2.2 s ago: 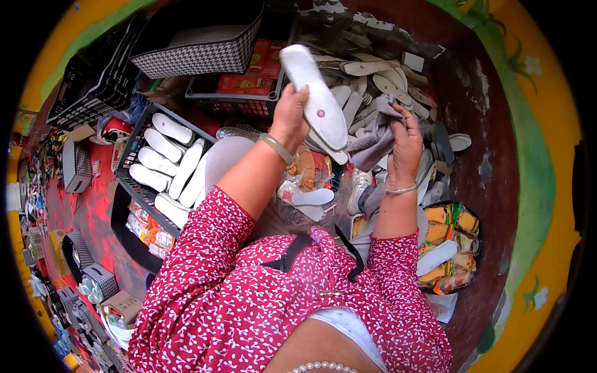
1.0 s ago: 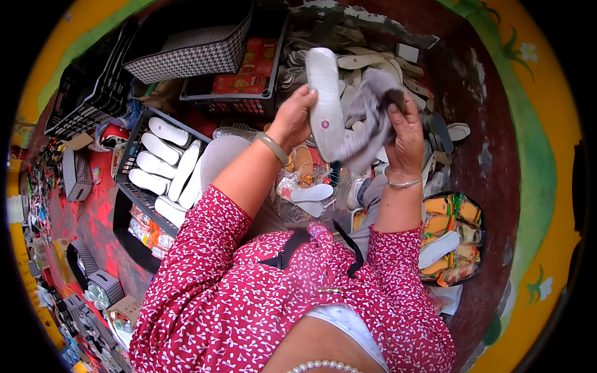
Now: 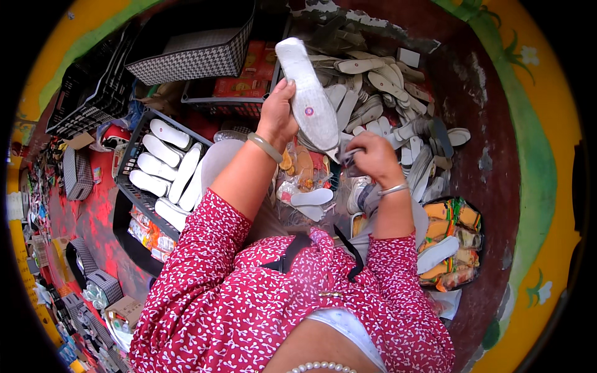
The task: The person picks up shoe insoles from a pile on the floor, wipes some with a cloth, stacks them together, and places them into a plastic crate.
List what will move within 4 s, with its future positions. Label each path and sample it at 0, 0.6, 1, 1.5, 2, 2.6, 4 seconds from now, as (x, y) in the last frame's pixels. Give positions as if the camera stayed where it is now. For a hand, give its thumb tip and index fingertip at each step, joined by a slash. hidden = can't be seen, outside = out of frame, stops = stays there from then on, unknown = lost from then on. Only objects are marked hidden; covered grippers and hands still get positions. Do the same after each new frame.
stack of white insoles with pink stamp: (308, 96) (348, 130) (349, 129) (369, 123) (308, 89) (296, 102) (302, 104)
grey wiping cloth: (351, 160) (374, 148) (375, 145) (410, 154) (360, 159) (338, 164) (335, 171)
left hand: (294, 82)/(303, 74) (342, 123)/(349, 103) (343, 127)/(352, 107) (333, 129)/(334, 110) (290, 81)/(278, 49) (281, 82)/(267, 57) (298, 88)/(286, 58)
right hand: (353, 155)/(348, 149) (385, 115)/(375, 108) (382, 116)/(379, 106) (419, 125)/(417, 123) (362, 127)/(356, 126) (336, 143)/(334, 132) (331, 146)/(324, 141)

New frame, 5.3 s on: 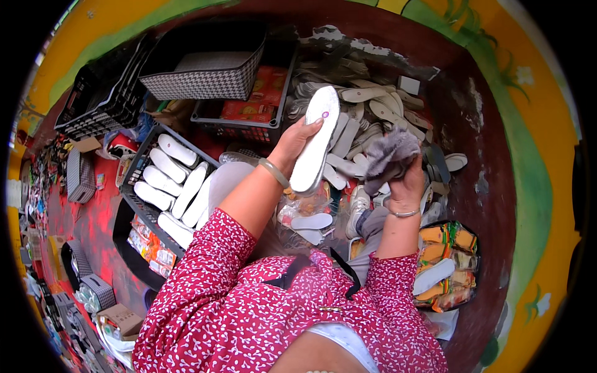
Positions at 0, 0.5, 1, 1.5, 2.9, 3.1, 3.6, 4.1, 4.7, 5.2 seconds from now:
stack of white insoles with pink stamp: (315, 140) (331, 179) (317, 143) (333, 158) (332, 179) (337, 172) (350, 179) (365, 142) (356, 140) (365, 135)
grey wiping cloth: (390, 157) (373, 166) (323, 164) (385, 179) (375, 194) (374, 193) (385, 210) (388, 209) (383, 199) (381, 199)
left hand: (321, 121)/(329, 123) (347, 171)/(357, 159) (323, 126)/(329, 123) (342, 151)/(346, 134) (352, 175)/(355, 156) (349, 177)/(354, 156) (335, 183)/(338, 167) (328, 127)/(330, 110) (320, 122)/(319, 111) (342, 151)/(334, 113)
right hand: (414, 142)/(395, 134) (390, 147)/(395, 140) (334, 168)/(331, 159) (394, 148)/(388, 141) (373, 155)/(377, 137) (379, 155)/(377, 139) (392, 177)/(386, 172) (411, 164)/(409, 169) (401, 160)/(395, 159) (408, 160)/(404, 159)

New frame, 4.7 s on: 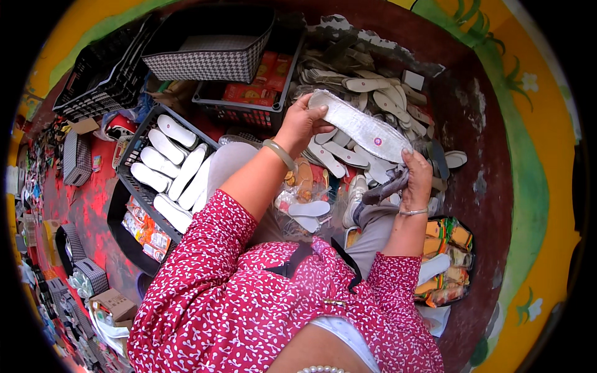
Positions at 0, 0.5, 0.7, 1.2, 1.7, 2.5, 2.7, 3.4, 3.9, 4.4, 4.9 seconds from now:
stack of white insoles with pink stamp: (361, 128) (370, 124) (367, 126) (347, 120) (165, 122) (171, 159) (171, 158) (170, 141) stops
grey wiping cloth: (386, 187) (383, 188) (383, 188) (369, 183) (370, 184) (359, 183) (359, 186) (362, 193) (378, 186) (364, 221) (395, 219)
left hand: (326, 106)/(326, 96) (347, 137)/(341, 98) (333, 123)/(341, 105) (342, 129)/(348, 119) (149, 127)/(147, 121) (155, 164)/(152, 160) (158, 160)/(152, 159) (179, 152)/(165, 149) (188, 151)/(173, 146) (222, 100)/(220, 99) (365, 120)/(362, 117)
right hand: (406, 150)/(400, 149) (412, 151)/(408, 150) (410, 152)/(407, 151) (405, 136)/(387, 134) (401, 134)/(383, 134) (376, 138)/(366, 144) (373, 139)/(364, 147) (375, 149)/(366, 156) (386, 151)/(376, 157) (356, 188)/(346, 192) (391, 193)/(380, 194)

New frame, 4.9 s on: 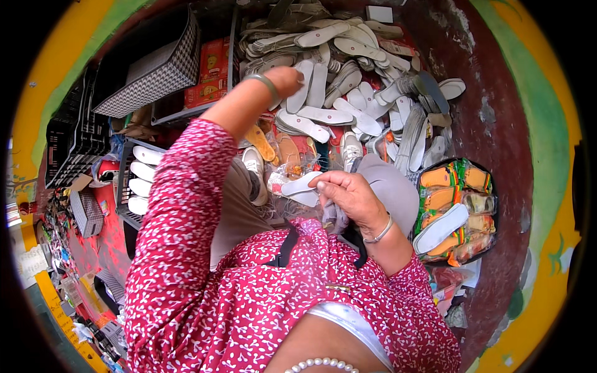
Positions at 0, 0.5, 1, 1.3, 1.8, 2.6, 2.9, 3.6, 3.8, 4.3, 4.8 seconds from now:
grey wiping cloth: (334, 214) (344, 197) (439, 226) (435, 237) (425, 216) (437, 252) (435, 255) (343, 175) (338, 181) (362, 176) (371, 170)
stack of plain white insoles: (440, 228) (440, 228) (440, 228) (440, 228) (448, 209) (459, 239) (485, 243) (316, 131) (319, 138) (328, 177) (343, 187)
left hand: (302, 86)/(300, 82) (296, 153)/(291, 150) (321, 142)/(322, 133) (318, 184)/(319, 173) (311, 176)/(312, 165) (313, 173)/(314, 164) (331, 140)/(332, 135) (307, 104)/(317, 96) (319, 113)/(320, 96) (339, 150)/(348, 143) (338, 155)/(350, 160)
right hand: (320, 186)/(312, 188) (339, 160)/(326, 161) (461, 216)/(456, 207) (444, 216)/(463, 220) (431, 201)/(452, 207) (460, 240)/(459, 232) (476, 232)/(481, 196) (333, 142)/(339, 118) (330, 146)/(334, 125) (374, 146)/(362, 108) (391, 137)/(370, 119)

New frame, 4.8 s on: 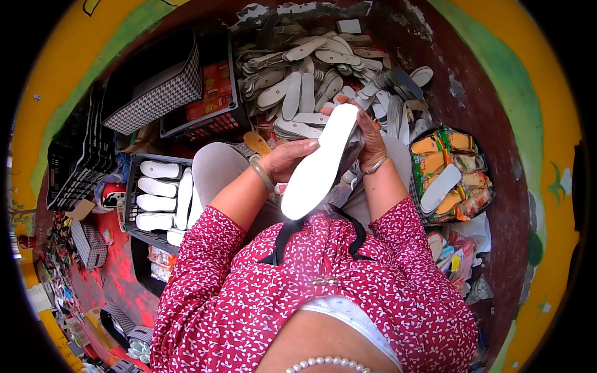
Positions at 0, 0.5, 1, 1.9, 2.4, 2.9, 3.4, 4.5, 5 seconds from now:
grey wiping cloth: (352, 149) (342, 155) (327, 169) (330, 128) (340, 115) (309, 139) (350, 120) (302, 149) (312, 150)
stack of plain white insoles: (321, 161) (313, 156) (285, 122) (279, 123) (307, 141) (288, 135) (305, 140) (278, 123) (261, 116)
left hand: (315, 141)/(330, 147) (316, 136)/(325, 144) (272, 111)/(284, 111) (275, 104)/(288, 105) (305, 122)/(315, 123) (282, 122)/(297, 117) (304, 124)/(314, 122) (268, 111)/(277, 111) (246, 108)/(254, 106)
right hand: (362, 110)/(340, 100) (348, 104)/(336, 100) (311, 135)/(306, 147) (355, 115)/(353, 101) (352, 120)/(350, 95) (314, 149)/(296, 134) (356, 114)/(358, 98) (305, 167)/(300, 154) (321, 160)/(312, 140)

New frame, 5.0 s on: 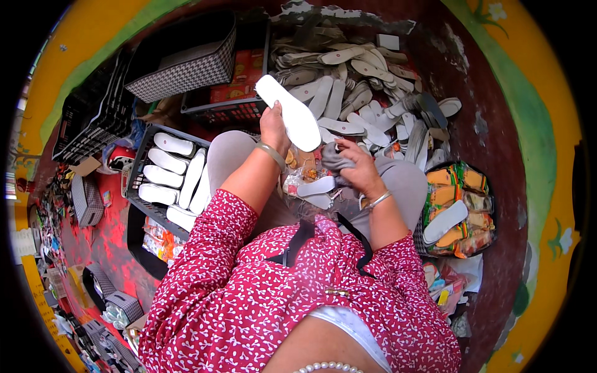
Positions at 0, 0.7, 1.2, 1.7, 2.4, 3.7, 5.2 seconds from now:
grey wiping cloth: (336, 157) (337, 177) (326, 192) (384, 120) (325, 152) (358, 156) (316, 187)
stack of plain white insoles: (289, 113) (317, 109) (312, 117) (335, 145) (315, 126) (330, 159) (295, 107)
left hand: (278, 102)/(286, 101) (291, 91)/(317, 87) (301, 97)/(314, 102) (338, 126)/(342, 129) (312, 108)/(316, 113) (332, 153)/(351, 145) (283, 94)/(289, 92)
right hand: (342, 168)/(338, 148) (341, 150)/(325, 146) (324, 162)/(311, 166) (395, 111)/(399, 94) (330, 168)/(322, 156) (361, 160)/(368, 154) (324, 191)/(316, 187)

